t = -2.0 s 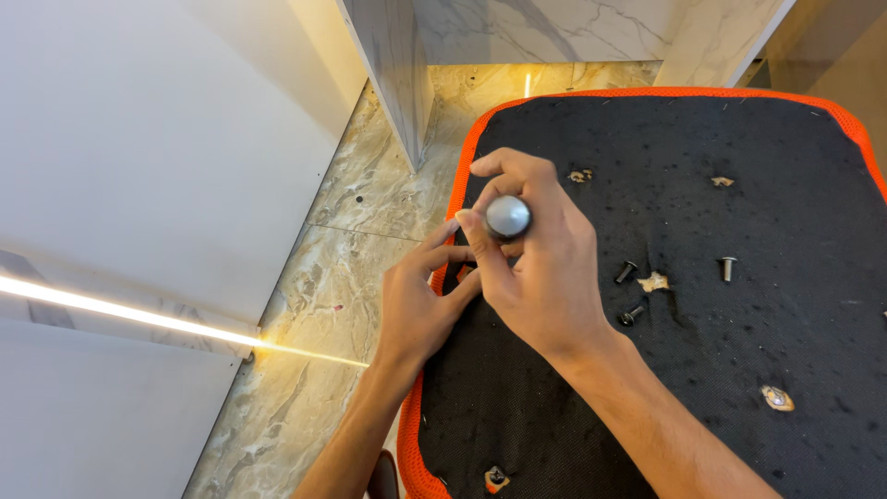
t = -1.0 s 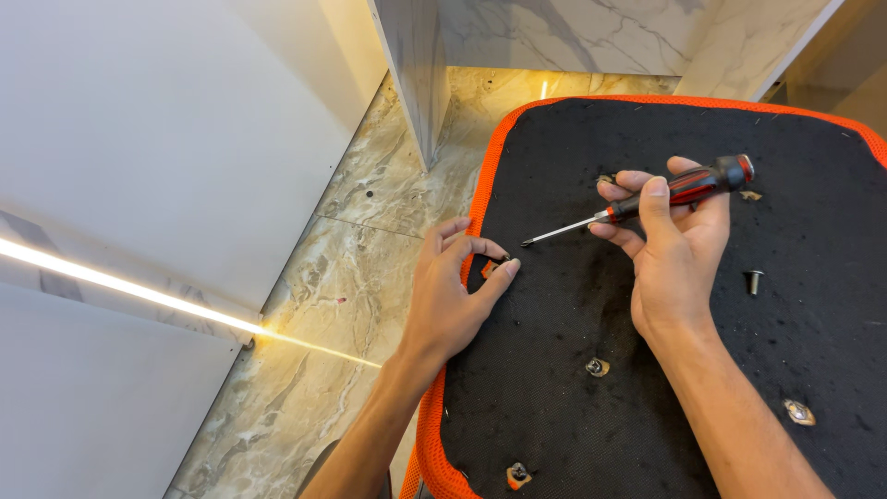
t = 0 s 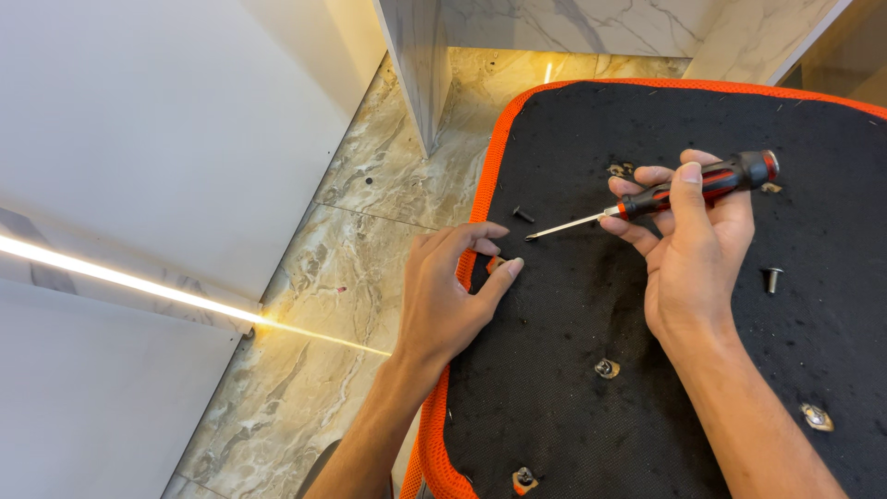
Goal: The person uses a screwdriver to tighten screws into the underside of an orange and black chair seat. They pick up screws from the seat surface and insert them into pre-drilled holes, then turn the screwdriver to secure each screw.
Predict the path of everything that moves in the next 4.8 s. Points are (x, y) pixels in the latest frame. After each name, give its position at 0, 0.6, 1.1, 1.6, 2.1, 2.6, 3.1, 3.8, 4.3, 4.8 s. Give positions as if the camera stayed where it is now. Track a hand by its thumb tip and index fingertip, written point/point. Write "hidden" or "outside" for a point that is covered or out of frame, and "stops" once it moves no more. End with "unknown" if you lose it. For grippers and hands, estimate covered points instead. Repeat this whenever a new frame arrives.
red and black screwdriver: (660, 198) (669, 197) (673, 197) (673, 200) (673, 200) (630, 181) (601, 179) (601, 190) (598, 174) (642, 192)
small black screw: (523, 215) (562, 207) (546, 213) (505, 251) (505, 254) (507, 261) (510, 255) (511, 257) (508, 257) (499, 262)
left hand: (515, 265)/(499, 229) (554, 219)/(563, 193) (545, 218)/(543, 209) (502, 248)/(497, 235) (509, 259)/(506, 242) (512, 266)/(510, 248) (519, 268)/(511, 243) (520, 269)/(512, 242) (526, 260)/(507, 251) (527, 264)/(517, 254)
right hand: (691, 166)/(688, 153) (706, 159)/(694, 152) (710, 160)/(698, 156) (714, 162)/(702, 157) (717, 165)/(704, 152) (613, 168)/(736, 94) (573, 163)/(674, 77) (567, 176)/(655, 97) (569, 172)/(661, 76) (616, 184)/(727, 112)

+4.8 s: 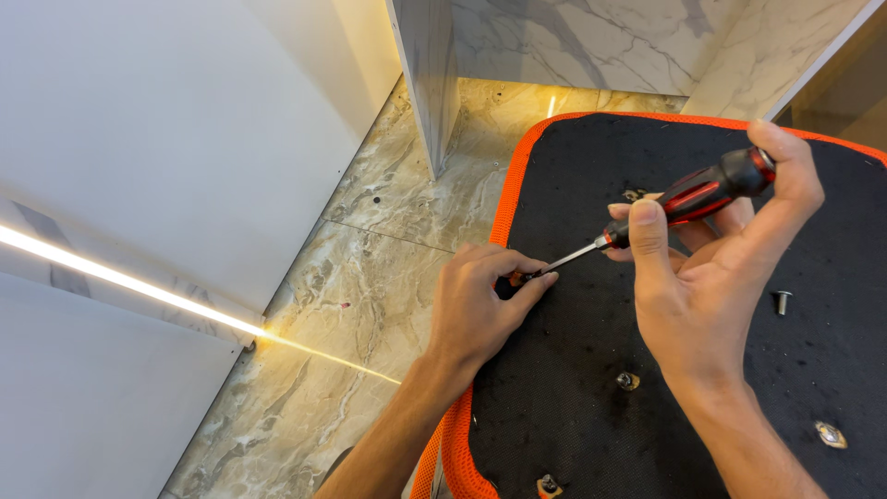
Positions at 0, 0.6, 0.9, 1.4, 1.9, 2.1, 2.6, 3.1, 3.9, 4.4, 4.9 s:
red and black screwdriver: (668, 211) (622, 194) (616, 187) (618, 216) (651, 197) (658, 197) (649, 194) (637, 193) (631, 189) (606, 174) (594, 191)
small black screw: (527, 276) (528, 269) (530, 268) (552, 266) (547, 265) (548, 264) (544, 265) (532, 267) stops
left hand: (549, 279)/(539, 269) (550, 279)/(535, 260) (551, 281)/(536, 259) (554, 274)/(542, 259) (523, 259)/(527, 251) (504, 256)/(507, 247) (524, 278)/(521, 258) (525, 277)/(532, 256) (548, 278)/(538, 261) stops
right hand: (642, 204)/(749, 140) (603, 202)/(675, 110) (583, 189)/(656, 98) (583, 206)/(645, 140) (635, 202)/(710, 115) (638, 200)/(714, 120) (632, 199)/(718, 102) (616, 205)/(702, 116) (595, 194)/(684, 112) (587, 194)/(650, 91) (553, 194)/(623, 102)

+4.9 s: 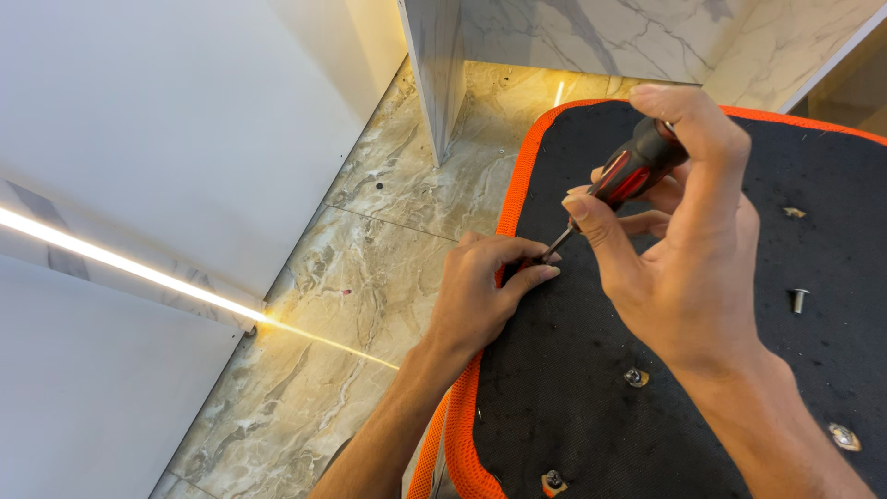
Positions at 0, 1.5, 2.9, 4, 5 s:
red and black screwdriver: (615, 187) (590, 179) (593, 185) (609, 187) (639, 193)
small black screw: (542, 261) (538, 271) stops
left hand: (553, 274)/(551, 256) (547, 276)/(540, 259) (550, 279)/(537, 258) (564, 301)/(526, 233) (566, 302)/(528, 233)
right hand: (569, 189)/(652, 91) (592, 194)/(610, 67) (554, 186)/(627, 76) (580, 195)/(652, 91) (611, 190)/(702, 97)

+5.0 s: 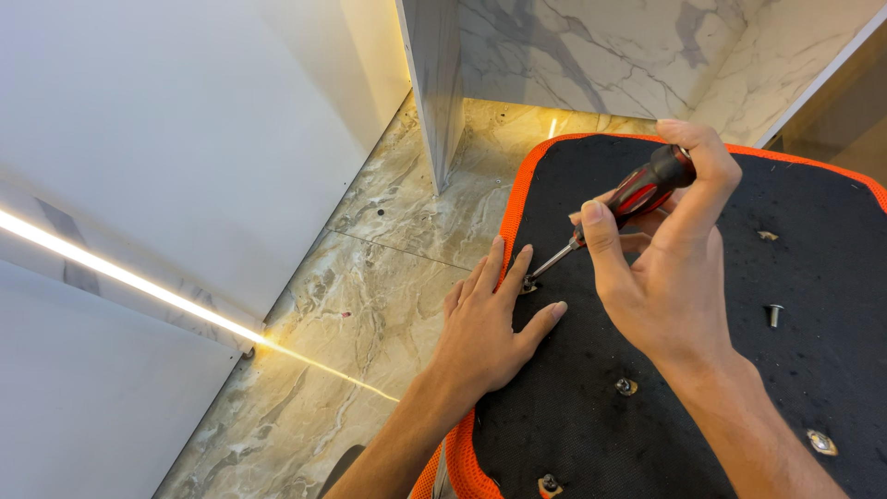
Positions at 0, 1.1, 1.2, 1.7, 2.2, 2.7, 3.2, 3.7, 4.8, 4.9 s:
red and black screwdriver: (618, 207) (608, 205) (601, 197) (589, 203) (605, 195) (601, 199) (600, 200) (622, 195) (592, 198) (591, 203)
left hand: (559, 312)/(523, 249) (556, 311)/(527, 251) (556, 310)/(524, 249) (555, 309)/(494, 245) (556, 308)/(493, 246) (554, 309)/(495, 245) (555, 309)/(496, 244) (554, 307)/(494, 244) (552, 306)/(531, 243) (552, 306)/(534, 245)
right hand: (595, 205)/(666, 125) (584, 203)/(650, 123) (586, 208)/(640, 120) (564, 199)/(622, 110) (592, 189)/(637, 103) (587, 196)/(638, 107) (585, 192)/(643, 111) (619, 193)/(675, 108) (579, 200)/(630, 114) (565, 201)/(627, 123)

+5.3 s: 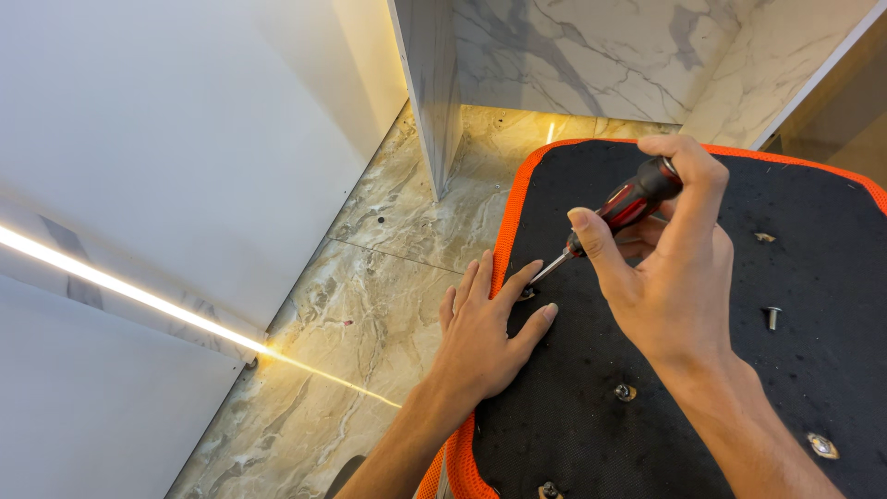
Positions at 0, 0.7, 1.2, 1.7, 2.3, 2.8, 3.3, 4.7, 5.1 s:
red and black screwdriver: (610, 218) (578, 209) (603, 204) (593, 204) (609, 204) (594, 201) (603, 209) (632, 213) (620, 196)
left hand: (552, 314)/(534, 263) (551, 314)/(515, 254) (552, 314)/(492, 251) (554, 313)/(494, 251) (554, 313)/(495, 250) (555, 313)/(503, 249) (556, 312)/(507, 248) (529, 298)/(527, 282) (541, 295)/(532, 279)
right hand: (586, 214)/(651, 141) (553, 212)/(606, 125) (591, 198)/(640, 115) (577, 204)/(619, 116) (601, 198)/(647, 123) (577, 206)/(627, 113) (583, 199)/(636, 125) (620, 191)/(621, 159) (660, 177)/(622, 166)

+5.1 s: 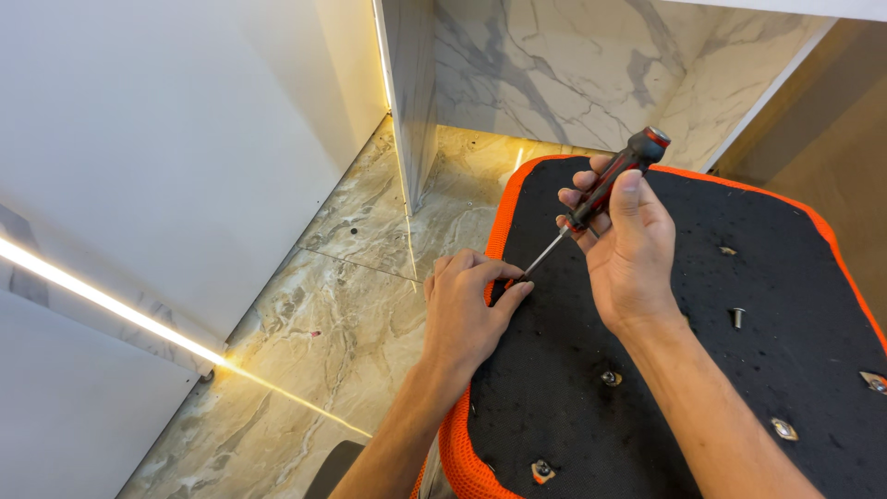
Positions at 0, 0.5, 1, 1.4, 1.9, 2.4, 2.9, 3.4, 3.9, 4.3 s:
red and black screwdriver: (600, 195) (608, 223) (592, 217) (587, 212) (606, 217) (595, 213) (576, 213) (580, 212) (573, 219) (580, 212)
small black screw: (517, 281) (512, 286) (521, 292) (522, 296) (526, 292) (527, 294) (530, 310) stops
left hand: (527, 288)/(518, 274) (527, 287)/(519, 277) (525, 299)/(531, 276) (526, 303)/(532, 271) (530, 300)/(527, 279) (532, 302)/(526, 279) (549, 313)/(518, 277) (566, 324)/(510, 266) stops
right hand: (636, 178)/(602, 170) (645, 210)/(595, 181) (638, 182)/(591, 179) (617, 163)/(605, 165) (630, 165)/(619, 170) (592, 183)/(633, 159) (567, 190)/(612, 115) (580, 200)/(619, 116) (558, 213)/(617, 135) (564, 208)/(625, 135)

